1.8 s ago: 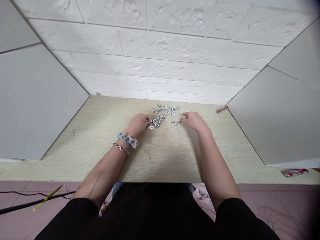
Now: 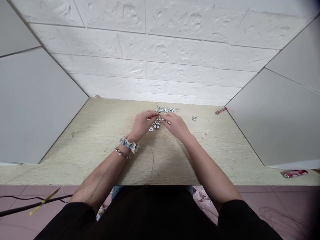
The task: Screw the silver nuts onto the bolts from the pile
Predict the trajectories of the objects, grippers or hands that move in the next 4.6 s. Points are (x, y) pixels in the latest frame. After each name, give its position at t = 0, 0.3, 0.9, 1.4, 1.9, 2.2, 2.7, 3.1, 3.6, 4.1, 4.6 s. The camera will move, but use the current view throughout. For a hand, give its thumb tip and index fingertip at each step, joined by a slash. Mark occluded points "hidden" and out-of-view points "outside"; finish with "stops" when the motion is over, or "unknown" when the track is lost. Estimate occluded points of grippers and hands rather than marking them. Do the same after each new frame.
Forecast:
left hand: (158, 117)/(160, 116) (159, 118)/(163, 117) (160, 119)/(165, 117) (159, 118)/(163, 116) (160, 117)/(165, 115) (162, 118)/(166, 115) (162, 119)/(167, 115) (159, 116)/(162, 112) (156, 114)/(155, 112) (161, 118)/(160, 117) (162, 117)/(161, 117)
right hand: (161, 121)/(158, 118) (160, 121)/(161, 125) (161, 121)/(157, 113) (159, 120)/(156, 112) (161, 118)/(160, 111) (161, 118)/(160, 110) (161, 119)/(162, 110) (166, 118)/(163, 110) (161, 126)/(157, 126) (162, 125)/(159, 125) (161, 125)/(161, 125)

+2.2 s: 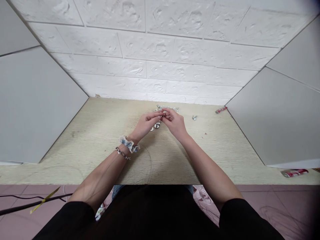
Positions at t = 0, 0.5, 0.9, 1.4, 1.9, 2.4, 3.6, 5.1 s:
small silver bolt: (164, 115) (164, 115) (160, 113) (155, 113) (156, 116) (157, 115) (160, 118) (158, 118)
flat silver washer: (164, 115) (162, 114) (160, 113) (157, 114) (154, 116) (155, 115) hidden hidden
left hand: (162, 117)/(166, 114) (162, 119)/(167, 114) (159, 116)/(162, 111) (156, 113)/(155, 111) (161, 118)/(160, 116) (162, 117)/(161, 116) (164, 118)/(160, 125) (160, 122)/(162, 121)
right hand: (161, 118)/(160, 110) (161, 118)/(162, 109) (166, 117)/(163, 109) (161, 125)/(157, 125) (162, 125)/(159, 125) (161, 124)/(161, 124) (160, 116)/(158, 115) (159, 118)/(156, 119)

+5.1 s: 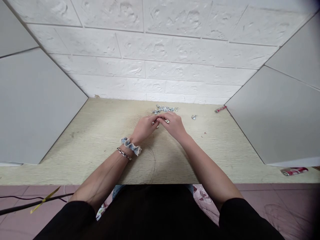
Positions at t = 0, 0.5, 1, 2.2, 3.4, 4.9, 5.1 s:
right hand: (158, 118)/(156, 118) (159, 118)/(156, 119) (160, 119)/(154, 117) (159, 117)/(163, 122) (158, 117)/(164, 125) (160, 118)/(157, 120) (160, 120)/(156, 118)

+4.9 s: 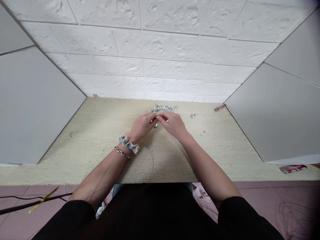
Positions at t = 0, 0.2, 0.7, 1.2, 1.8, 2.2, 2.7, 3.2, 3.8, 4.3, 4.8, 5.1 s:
left hand: (158, 119)/(159, 118) (157, 119)/(159, 116) (157, 119)/(159, 118) (157, 119)/(158, 118) (157, 119)/(159, 118) (158, 120)/(160, 120) (158, 121)/(160, 119) (158, 122)/(158, 122) (157, 125)/(157, 126) (156, 124)/(157, 125) (157, 121)/(157, 122) (157, 121)/(157, 122)
right hand: (158, 117)/(156, 118) (159, 119)/(155, 117) (158, 116)/(159, 121) (158, 117)/(160, 123) (161, 119)/(162, 123) (159, 118)/(160, 118) (159, 119)/(158, 119) (160, 122)/(158, 120) (159, 124)/(158, 124) (160, 123)/(158, 123) (159, 120)/(158, 120) (158, 119)/(159, 121)

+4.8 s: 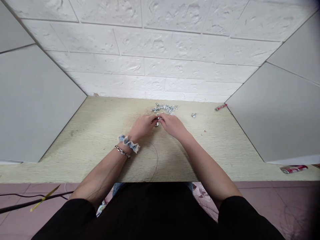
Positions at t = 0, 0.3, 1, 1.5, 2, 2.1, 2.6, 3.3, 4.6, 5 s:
right hand: (160, 119)/(158, 120) (159, 118)/(159, 121) (160, 118)/(158, 118) (160, 116)/(157, 114) (159, 117)/(158, 115) (159, 118)/(158, 116) (159, 118)/(159, 120) (159, 119)/(159, 123) (158, 121)/(160, 128) (158, 119)/(156, 117)

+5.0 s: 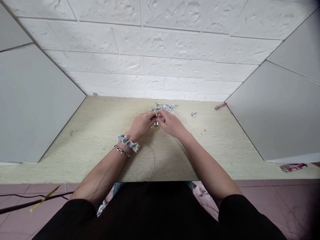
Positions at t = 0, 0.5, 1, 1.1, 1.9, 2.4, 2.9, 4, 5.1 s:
right hand: (158, 119)/(155, 116) (159, 118)/(156, 116) (159, 117)/(158, 119) (159, 117)/(159, 119) (158, 119)/(159, 121) (159, 119)/(160, 123) (159, 120)/(160, 123) (157, 120)/(159, 125) (158, 118)/(159, 121)

